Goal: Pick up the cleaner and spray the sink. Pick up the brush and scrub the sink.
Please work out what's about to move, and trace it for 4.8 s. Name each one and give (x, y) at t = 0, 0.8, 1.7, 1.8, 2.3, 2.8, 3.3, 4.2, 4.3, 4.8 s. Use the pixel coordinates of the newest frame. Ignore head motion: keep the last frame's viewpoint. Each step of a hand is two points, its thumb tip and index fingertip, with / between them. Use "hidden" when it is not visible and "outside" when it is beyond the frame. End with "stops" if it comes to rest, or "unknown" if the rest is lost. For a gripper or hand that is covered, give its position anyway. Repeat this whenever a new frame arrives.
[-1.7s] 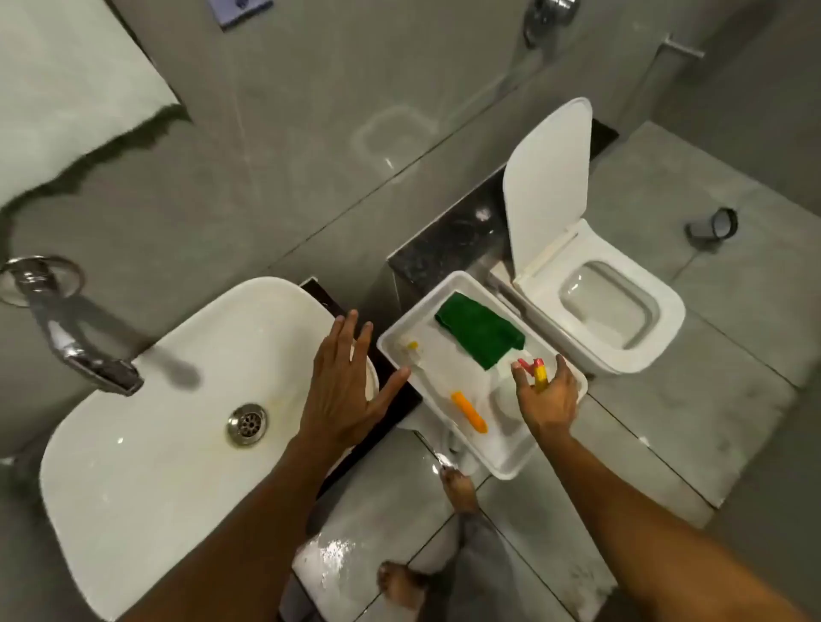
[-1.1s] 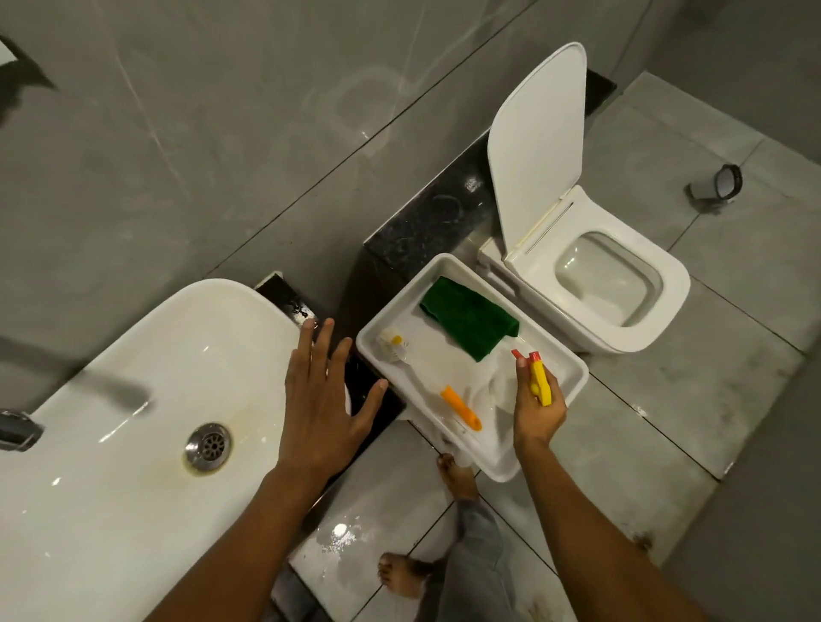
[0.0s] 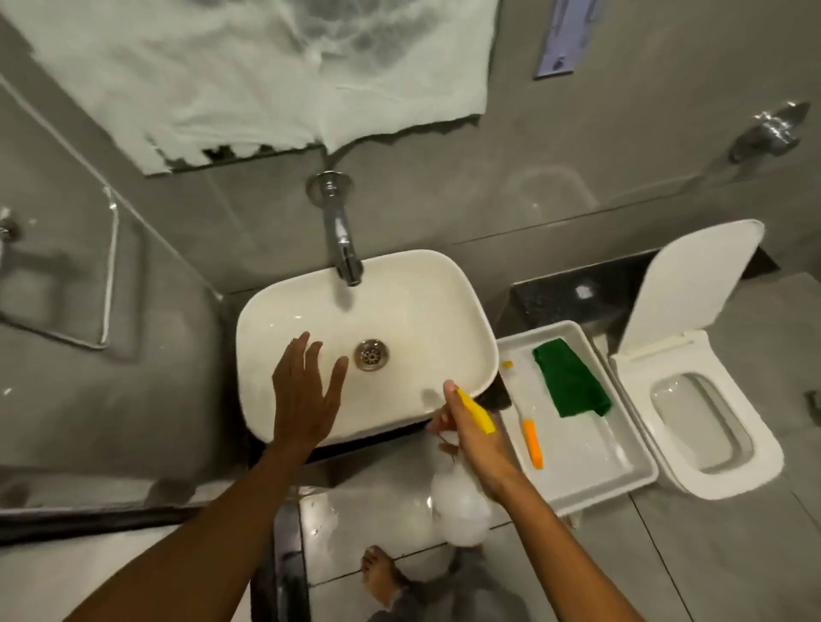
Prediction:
white spray bottle with yellow and red trigger: (463, 481) (400, 530) (408, 541) (397, 542) (389, 515) (434, 540) (450, 513) (595, 430) (592, 431) (590, 444)
left hand: (341, 363)/(320, 350) (285, 390)/(280, 377) (281, 395)/(283, 382) (279, 397)/(282, 382) (279, 398)/(281, 383) (288, 392)/(281, 381) (318, 388)/(293, 373) (536, 373)/(509, 335) (535, 373)/(507, 335) (535, 372)/(510, 342)
right hand: (449, 385)/(435, 424) (378, 414)/(369, 431) (388, 425)/(383, 441) (370, 426)/(367, 430) (386, 400)/(376, 414) (429, 425)/(426, 429) (455, 412)/(442, 439) (609, 392)/(605, 394) (598, 402)/(599, 401) (585, 435)/(609, 443)

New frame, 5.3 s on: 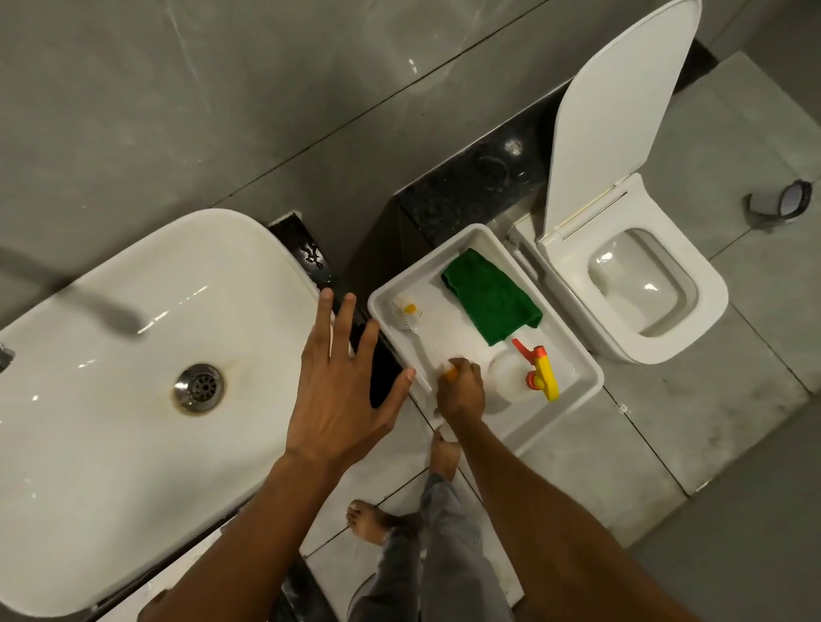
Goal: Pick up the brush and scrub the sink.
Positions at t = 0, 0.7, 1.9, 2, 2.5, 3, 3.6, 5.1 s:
scrub brush with orange handle: (432, 358) (447, 333) (128, 472) (160, 413) (147, 520) (221, 471) (173, 446) (150, 439)
left hand: (409, 366)/(369, 318) (263, 390)/(199, 329) outside (3, 516)/outside (3, 517)/outside outside outside outside
right hand: (445, 373)/(453, 362) (440, 375)/(456, 358) (93, 515)/(116, 469) (129, 458)/(134, 407) (117, 561)/(124, 513) (208, 522)/(199, 463) (172, 518)/(143, 449) (131, 469)/(163, 431)

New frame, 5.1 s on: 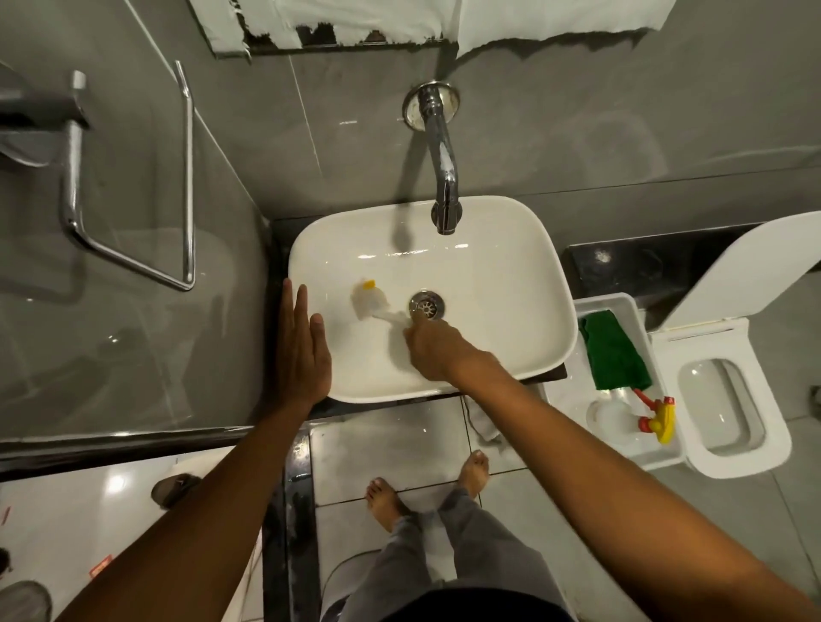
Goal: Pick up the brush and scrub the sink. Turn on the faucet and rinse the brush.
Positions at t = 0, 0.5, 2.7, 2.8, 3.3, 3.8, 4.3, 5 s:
scrub brush with orange handle: (403, 323) (470, 376) (466, 320) (465, 324) (452, 344) (448, 346) (463, 361) (471, 353)
left hand: (315, 317)/(302, 287) (314, 318)/(302, 288) (442, 233)/(419, 257) (455, 226)/(427, 255) (467, 212)/(440, 214) (457, 223)/(427, 231) (461, 224)/(442, 223) (462, 225)/(450, 220)
right hand: (415, 332)/(424, 321) (477, 395)/(478, 392) (472, 335)/(471, 347) (463, 342)/(471, 356) (447, 362)/(458, 376) (445, 368)/(460, 376) (472, 368)/(462, 379) (477, 371)/(476, 377)

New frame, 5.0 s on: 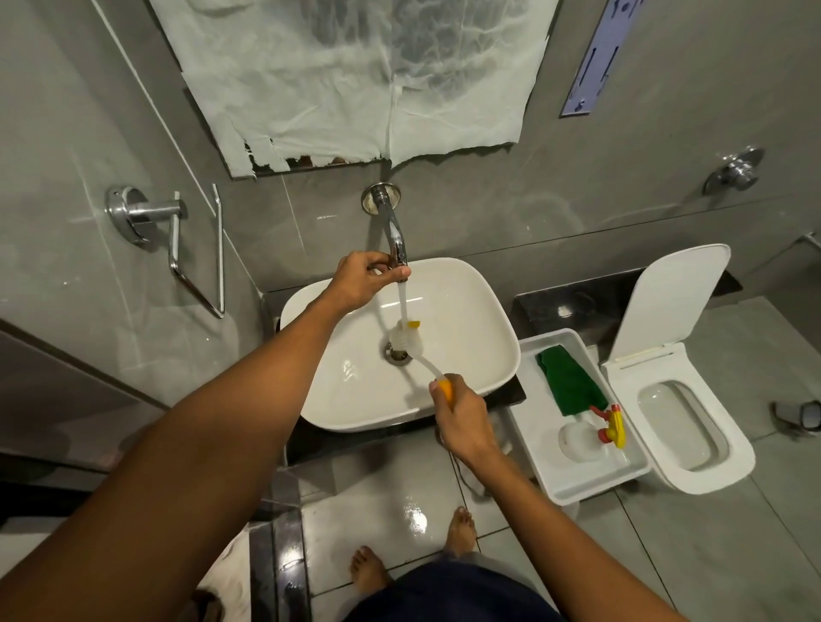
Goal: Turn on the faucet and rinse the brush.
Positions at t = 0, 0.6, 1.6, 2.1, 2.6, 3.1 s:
scrub brush with orange handle: (432, 369) (434, 360) (428, 357) (436, 360) (551, 340) (547, 386)
left hand: (412, 272)/(404, 271) (412, 270)/(394, 271) (413, 261)/(388, 269) (415, 267)/(385, 292) (475, 293)/(460, 315) (548, 358)/(514, 318)
right hand: (438, 382)/(440, 390) (445, 367)/(433, 371) (433, 372)/(438, 373) (439, 375)/(442, 372) (555, 362)/(555, 347) (553, 394)/(554, 392)

